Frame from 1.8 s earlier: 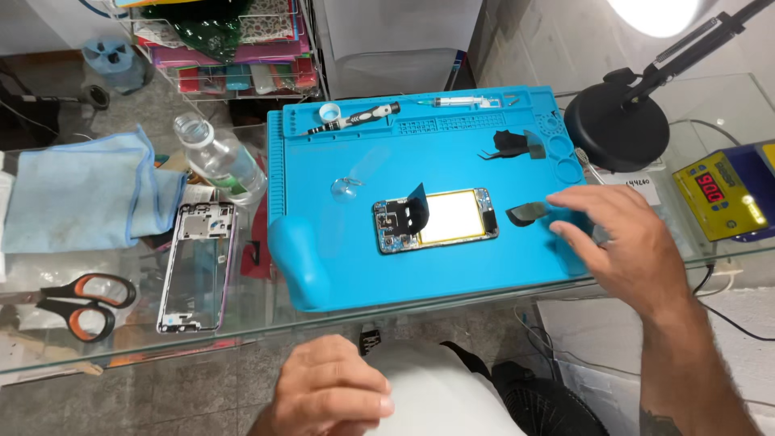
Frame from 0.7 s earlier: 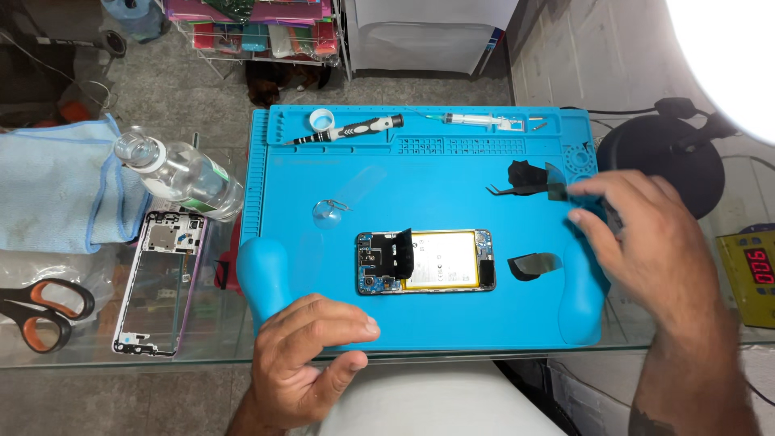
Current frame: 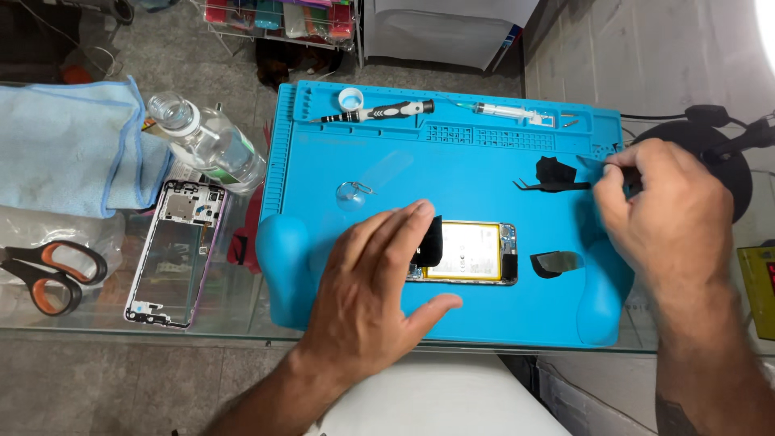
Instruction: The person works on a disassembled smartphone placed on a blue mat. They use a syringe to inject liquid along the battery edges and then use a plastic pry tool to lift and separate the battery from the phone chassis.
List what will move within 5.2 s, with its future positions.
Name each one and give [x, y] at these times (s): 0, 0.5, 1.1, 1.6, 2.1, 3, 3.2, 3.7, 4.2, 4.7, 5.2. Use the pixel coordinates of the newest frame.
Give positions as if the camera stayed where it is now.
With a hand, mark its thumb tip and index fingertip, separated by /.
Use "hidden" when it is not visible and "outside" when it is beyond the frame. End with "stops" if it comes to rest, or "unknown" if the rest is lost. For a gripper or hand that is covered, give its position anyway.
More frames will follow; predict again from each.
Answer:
opened smartphone with yellow-edged battery: [446, 252] [457, 257] [461, 264] stops
thin grey pry tool: [595, 166] [475, 215] [478, 222] [478, 226] [477, 226] [472, 224] [469, 224] [463, 223] [455, 224] [467, 225] [481, 225]
left hand: [459, 304]/[424, 215] [397, 249]/[420, 209] [438, 284]/[412, 210] [439, 283]/[410, 206] [440, 292]/[408, 203] [437, 291]/[409, 202] [438, 291]/[409, 203] [436, 294]/[408, 203] stops
right hand: [615, 169]/[620, 164] [480, 214]/[477, 209] [475, 223]/[475, 212] [468, 224]/[470, 214] [466, 224]/[459, 215] [456, 222]/[453, 216] [452, 223]/[450, 217] [450, 221]/[443, 214] [442, 220]/[437, 219] [455, 221]/[452, 223] [473, 225]/[469, 223]

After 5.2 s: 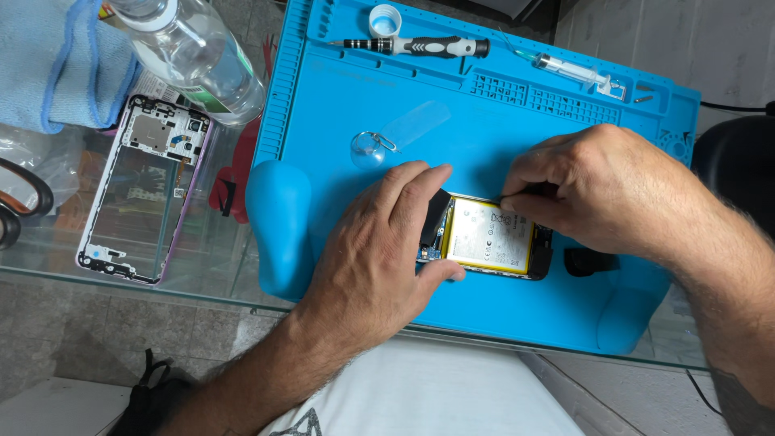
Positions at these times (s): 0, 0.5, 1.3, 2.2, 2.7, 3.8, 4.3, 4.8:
thin grey pry tool: [500, 197] [515, 201] [490, 198] [466, 191] [462, 193] [498, 201] [523, 207] [522, 207]
right hand: [513, 205]/[507, 202] [528, 209]/[520, 202] [501, 203]/[499, 199] [490, 183]/[467, 186] [476, 199]/[466, 188] [507, 212]/[507, 206] [537, 216]/[534, 212] [533, 217]/[531, 203]

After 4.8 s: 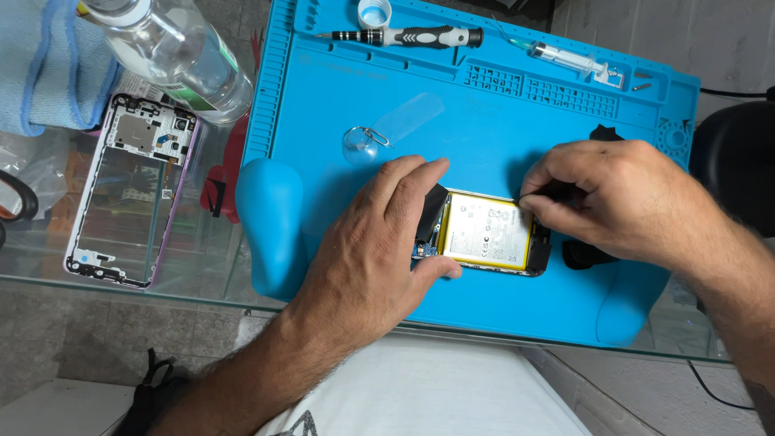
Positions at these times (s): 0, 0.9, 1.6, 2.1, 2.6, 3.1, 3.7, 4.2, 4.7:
thin grey pry tool: [521, 199] [518, 196] [517, 194] [515, 193] [517, 200] [507, 200] [496, 199] [492, 199] [488, 196]
left hand: [456, 272]/[439, 164] [424, 274]/[449, 156] [440, 269]/[444, 140] [444, 263]/[439, 137] [427, 274]/[442, 159] stops
right hand: [532, 209]/[530, 195] [532, 205]/[527, 189] [528, 196]/[521, 191] [526, 196]/[520, 191] [532, 210]/[528, 191] [519, 205]/[514, 199] [509, 201]/[504, 196] [505, 200]/[499, 196] [499, 199]/[496, 192]

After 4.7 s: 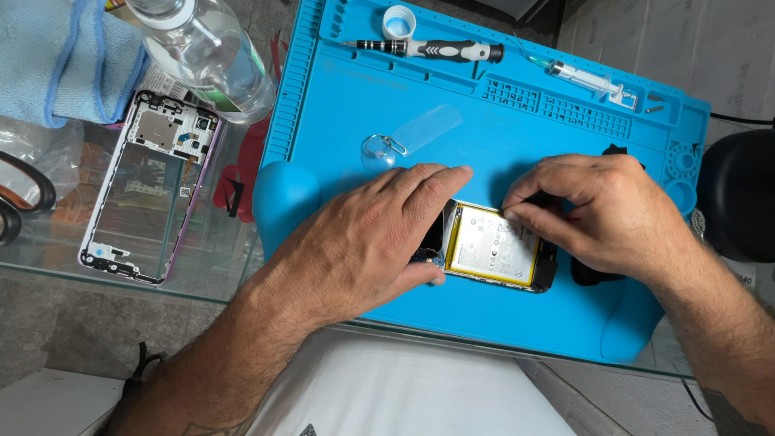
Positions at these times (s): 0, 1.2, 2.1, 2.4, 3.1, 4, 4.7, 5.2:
opened smartphone with yellow-edged battery: [475, 242] [472, 241] [467, 241] [466, 241] [466, 244] [474, 245] [485, 248] [493, 248]
thin grey pry tool: [503, 210] [495, 209] [478, 205] [471, 204] [469, 203] [498, 209] [524, 215] [541, 210]
right hand: [514, 213]/[510, 206] [506, 215]/[506, 207] [487, 208]/[485, 201] [482, 206]/[478, 197] [483, 207]/[473, 196] [511, 213]/[507, 207] [536, 226]/[531, 212] [564, 214]/[545, 206]

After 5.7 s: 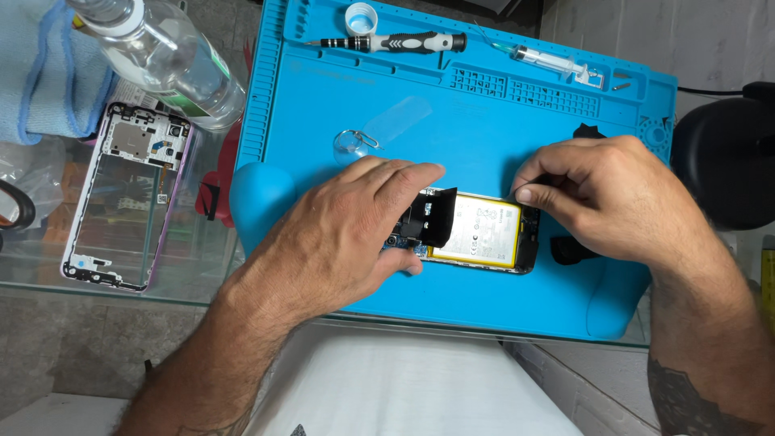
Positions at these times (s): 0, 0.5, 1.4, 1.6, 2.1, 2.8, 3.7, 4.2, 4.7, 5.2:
opened smartphone with yellow-edged battery: [457, 226] [458, 227] [521, 286] [521, 286] [521, 286] [435, 210] [422, 201] stops
thin grey pry tool: [517, 194] [532, 178] [507, 219] [526, 226] [523, 192] [490, 192] [479, 187] [472, 188] stops
left hand: [415, 273]/[433, 173] [416, 272]/[432, 176] [526, 265]/[498, 207] [515, 222]/[499, 235] [435, 234]/[387, 245] [421, 266]/[426, 150] [414, 266]/[415, 149] stops
right hand: [526, 189]/[517, 191] [539, 176]/[535, 179] [515, 214]/[518, 213] [525, 219]/[523, 220] [523, 192]/[514, 176] [499, 205]/[509, 204] [489, 200]/[503, 197] [482, 198]/[491, 194] [483, 202]/[486, 191] [483, 206]/[487, 196]

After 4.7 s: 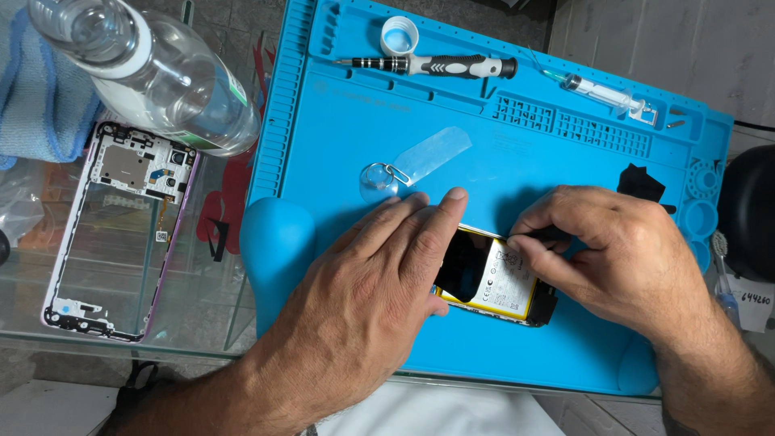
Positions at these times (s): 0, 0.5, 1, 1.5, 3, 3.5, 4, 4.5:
opened smartphone with yellow-edged battery: [476, 271] [477, 274] [470, 272] [474, 275] [507, 323] [500, 324] [489, 314] [486, 304]
thin grey pry tool: [510, 236] [510, 239] [503, 235] [497, 235] [535, 246] stops
clear syringe with green needle: [603, 94] [603, 94] [603, 94] [603, 94] [637, 101] [658, 311] [585, 295] [578, 289]
left hand: [444, 313]/[459, 197] [443, 314]/[457, 195] [445, 312]/[460, 199] [447, 315]/[458, 197] [445, 318]/[464, 196] [445, 304]/[465, 197] [441, 297]/[454, 190] [442, 295]/[454, 189]
right hand: [517, 246]/[519, 231] [517, 250]/[521, 238] [511, 247]/[523, 230] [505, 239]/[508, 233] [634, 117]/[668, 100] [644, 324]/[721, 324] [582, 310]/[625, 314] [576, 304]/[616, 308]

